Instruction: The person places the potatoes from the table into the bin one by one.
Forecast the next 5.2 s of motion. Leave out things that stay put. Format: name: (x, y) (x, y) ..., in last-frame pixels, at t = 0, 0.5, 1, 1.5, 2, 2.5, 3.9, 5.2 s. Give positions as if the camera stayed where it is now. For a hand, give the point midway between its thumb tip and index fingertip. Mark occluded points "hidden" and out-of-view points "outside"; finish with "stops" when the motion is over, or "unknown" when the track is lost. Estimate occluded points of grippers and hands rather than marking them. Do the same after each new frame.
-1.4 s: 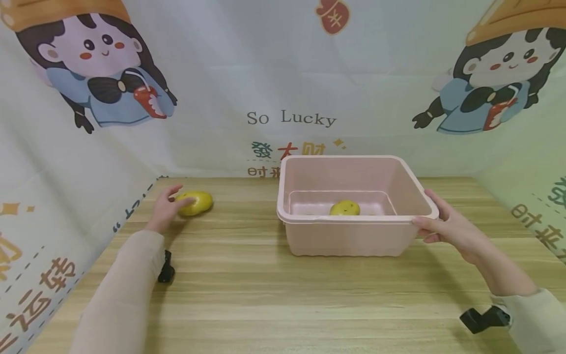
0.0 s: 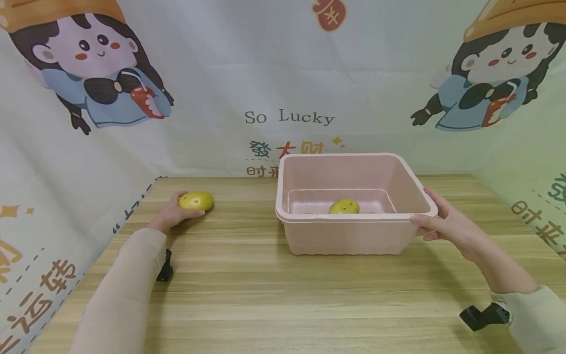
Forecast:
smooth yellow potato: (196, 202) (196, 203) (198, 202) (201, 192) (205, 181) (217, 169) (258, 151) (302, 144)
left hand: (196, 200) (197, 203) (198, 201) (200, 192) (204, 182) (216, 169) (254, 152) (295, 145)

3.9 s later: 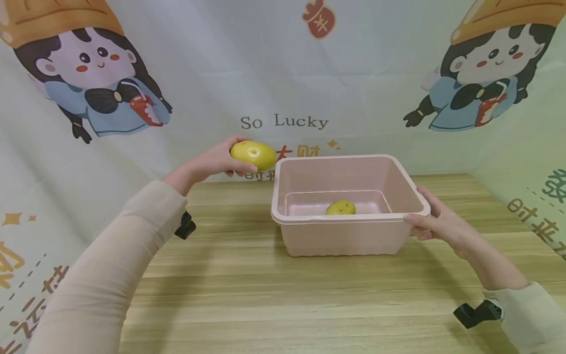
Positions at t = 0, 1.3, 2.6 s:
smooth yellow potato: (254, 155) (296, 147) (333, 204)
left hand: (250, 156) (290, 149) (320, 159)

